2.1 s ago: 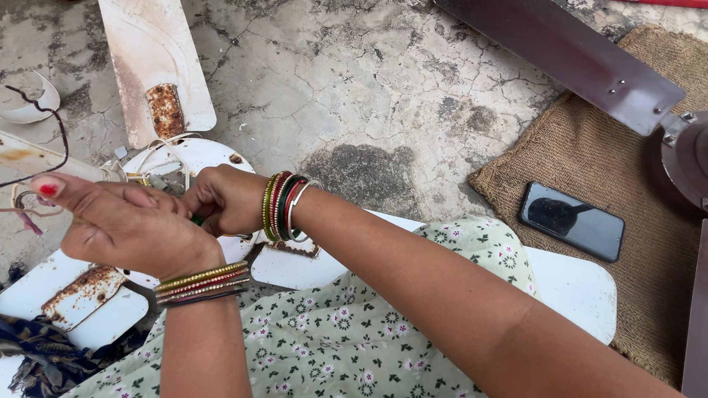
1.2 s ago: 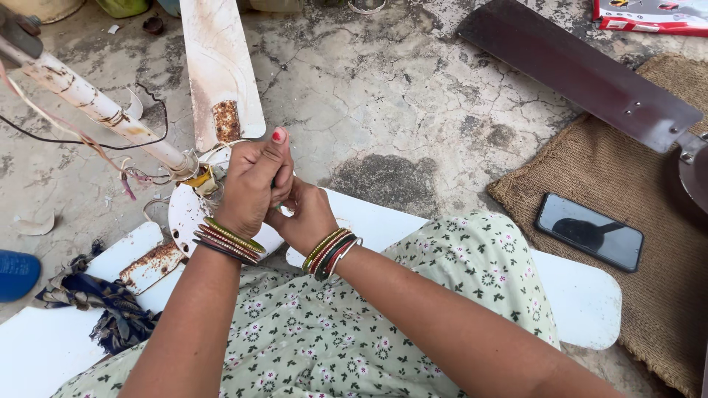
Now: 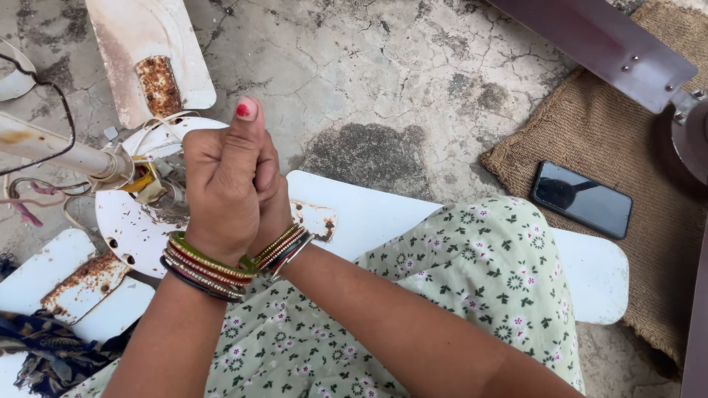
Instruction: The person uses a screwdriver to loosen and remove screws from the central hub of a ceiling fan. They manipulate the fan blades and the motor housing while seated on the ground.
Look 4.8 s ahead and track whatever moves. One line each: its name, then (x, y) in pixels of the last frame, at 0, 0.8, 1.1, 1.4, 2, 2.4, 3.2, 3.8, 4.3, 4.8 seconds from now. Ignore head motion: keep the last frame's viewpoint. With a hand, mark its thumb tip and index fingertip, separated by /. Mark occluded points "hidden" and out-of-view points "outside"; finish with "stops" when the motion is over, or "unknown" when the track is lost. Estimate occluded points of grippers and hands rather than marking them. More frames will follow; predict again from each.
green-handled screwdriver: hidden hidden hidden (274, 187) (262, 206) (277, 186) (232, 198) (207, 219) (204, 202) (235, 245)
rusty white ceiling fan: (166, 197) (197, 186) (183, 193) (183, 206) (197, 207) (185, 203) (185, 196) (192, 188) (186, 196) (215, 200)
left hand: (244, 108)/(259, 187) (120, 118)/(185, 187) (283, 101)/(275, 175) (318, 132)/(286, 189) (307, 154)/(277, 221) (266, 126)/(283, 197) (182, 142)/(235, 202) (96, 171)/(183, 214) (170, 139)/(209, 203) (243, 263)/(213, 249)
right hand: (214, 185)/(224, 159) (193, 223)/(197, 216) (231, 194)/(231, 167) (270, 220)/(262, 209) (271, 209)/(266, 208) (283, 199)/(273, 202) (262, 210)/(253, 209) (243, 218)/(220, 216) (239, 218)/(231, 213) (306, 207)/(295, 202)

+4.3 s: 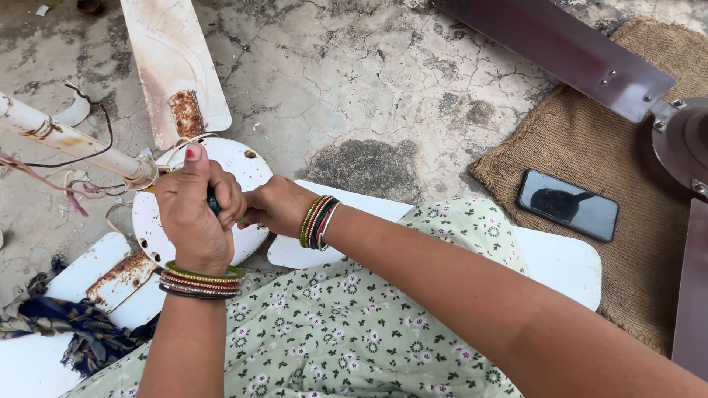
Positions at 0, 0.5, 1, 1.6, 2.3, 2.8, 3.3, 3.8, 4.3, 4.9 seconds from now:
green-handled screwdriver: (216, 206) (239, 242) (243, 237) (181, 295) (123, 285) (88, 288) (91, 275) (94, 263) (97, 250) (33, 275)
rusty white ceiling fan: (204, 203) (229, 209) (231, 215) (227, 215) (221, 220) (205, 220) (176, 238) (154, 248) (186, 222) (162, 214)
left hand: (188, 151)/(217, 204) (245, 258)/(221, 245) (227, 251)/(217, 246) (166, 304)/(160, 307) (98, 286)/(97, 287) (69, 294)/(79, 289) (60, 286)/(67, 285) (58, 246)/(65, 242) (30, 225)/(71, 262) outside/(9, 266)
right hand: (247, 224)/(241, 219) (307, 216)/(298, 212) (306, 217)/(296, 213) (287, 242)/(278, 237) (288, 246)/(280, 245) (280, 263)/(266, 258) (194, 288)/(172, 276) (54, 288)/(42, 249) (124, 269)/(123, 261) (66, 302)/(46, 274)

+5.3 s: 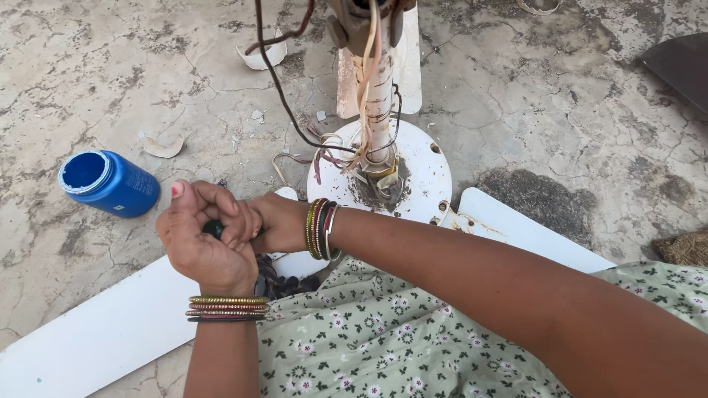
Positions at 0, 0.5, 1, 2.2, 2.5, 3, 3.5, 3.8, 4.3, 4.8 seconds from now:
green-handled screwdriver: (216, 229) (253, 226) (284, 197) (290, 198) (262, 202) (265, 219) (268, 240) (283, 241) (263, 228) (288, 228)
rusty white ceiling fan: (382, 184) (364, 206) (366, 207) (371, 206) (368, 204) (368, 200) (364, 203) (368, 203) (365, 200) (372, 198)
left hand: (167, 180)/(224, 208) (171, 164)/(224, 183) (292, 213)/(292, 183) (305, 201)/(300, 191) (256, 150)/(262, 221) (176, 176)/(237, 223) (229, 168)/(257, 209) (272, 180)/(274, 213) (258, 231)/(256, 210) (278, 225)/(272, 217)
right hand: (251, 253)/(246, 240) (313, 227)/(297, 200) (301, 213)/(295, 198) (297, 209)/(294, 200) (278, 223)/(274, 216) (279, 231)/(269, 223) (330, 232)/(343, 221) (352, 211)/(401, 170) (364, 215)/(391, 178) (363, 214)/(392, 170)

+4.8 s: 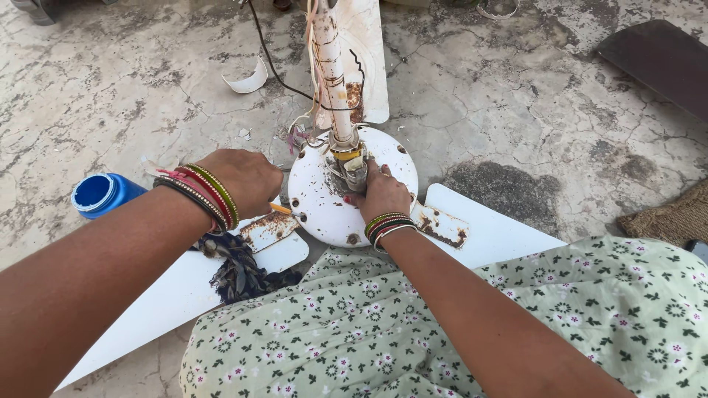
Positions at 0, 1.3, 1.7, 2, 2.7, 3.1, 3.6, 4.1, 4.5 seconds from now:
green-handled screwdriver: (272, 207) (294, 210) (299, 209) (300, 209) (304, 210) stops
left hand: (263, 204)/(259, 198) (276, 201)/(266, 205) (269, 207)/(264, 210) (272, 207)/(268, 208) (275, 204)/(268, 203) (276, 204)/(265, 203) (279, 205)/(275, 204) (275, 203)/(269, 201) (279, 202)/(277, 203)

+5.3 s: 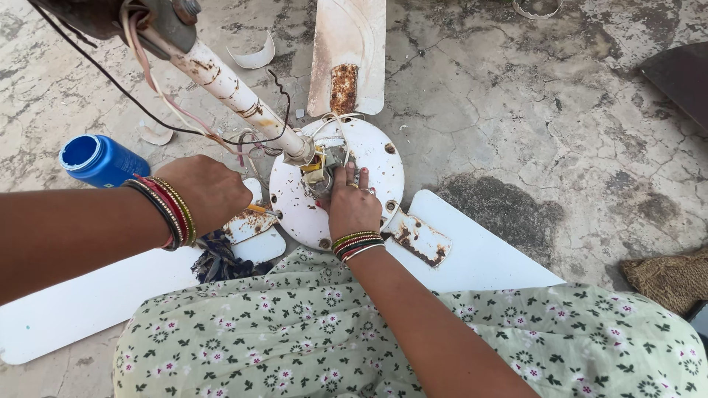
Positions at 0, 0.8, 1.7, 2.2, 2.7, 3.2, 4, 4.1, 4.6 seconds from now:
green-handled screwdriver: (250, 207) hidden (216, 210) (224, 208) (216, 218) (219, 215) (222, 210) (225, 215) (215, 216)
rusty white ceiling fan: (336, 184) (333, 187) (329, 187) (331, 185) (330, 183) (320, 194) (335, 180) (336, 183) (334, 186)
left hand: (223, 203)/(217, 206) (211, 215)/(221, 199) (184, 209)/(186, 202) (216, 216)/(205, 217) (215, 226)/(194, 224) (178, 218)/(173, 215) (194, 215)/(196, 216) (198, 216)/(200, 219) (218, 228)/(190, 213)
right hand: (323, 200)/(343, 171) (196, 231)/(217, 194) (193, 211)/(213, 216) (208, 219)/(218, 223) (213, 221)/(216, 218) (217, 217)/(211, 201) (236, 226)/(230, 216) (237, 227)/(232, 216) (232, 235)/(226, 222)

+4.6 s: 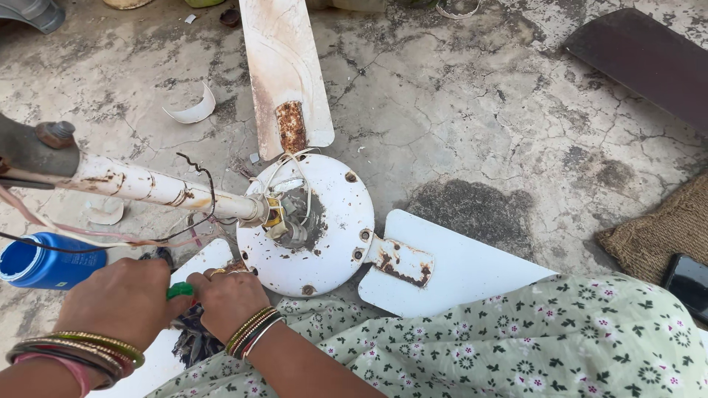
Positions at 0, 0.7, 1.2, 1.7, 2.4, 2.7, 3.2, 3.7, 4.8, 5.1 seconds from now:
green-handled screwdriver: (184, 290) (193, 294) (174, 308) hidden hidden hidden hidden hidden (108, 284) (82, 304)
rusty white ceiling fan: (305, 224) (304, 223) (290, 248) (273, 243) (281, 222) (281, 214) (285, 209) (280, 216) (273, 233) (270, 240)
left hand: (188, 305)/(153, 297) (198, 314)/(164, 319) (171, 323)/(174, 292) (197, 238)/(196, 284) (78, 227)/(145, 258) (51, 240)/(126, 264) (37, 251)/(126, 261) (45, 251)/(118, 270) (62, 246)/(104, 271) (44, 272)/(78, 294)
right hand: (208, 304)/(198, 292) (215, 300)/(202, 287) (299, 272)/(323, 240) (196, 290)/(210, 252) (179, 260)/(183, 253) (170, 273)/(171, 260) (177, 276)/(174, 264) (164, 284)/(164, 267) (281, 268)/(286, 255) (252, 292)/(249, 261)

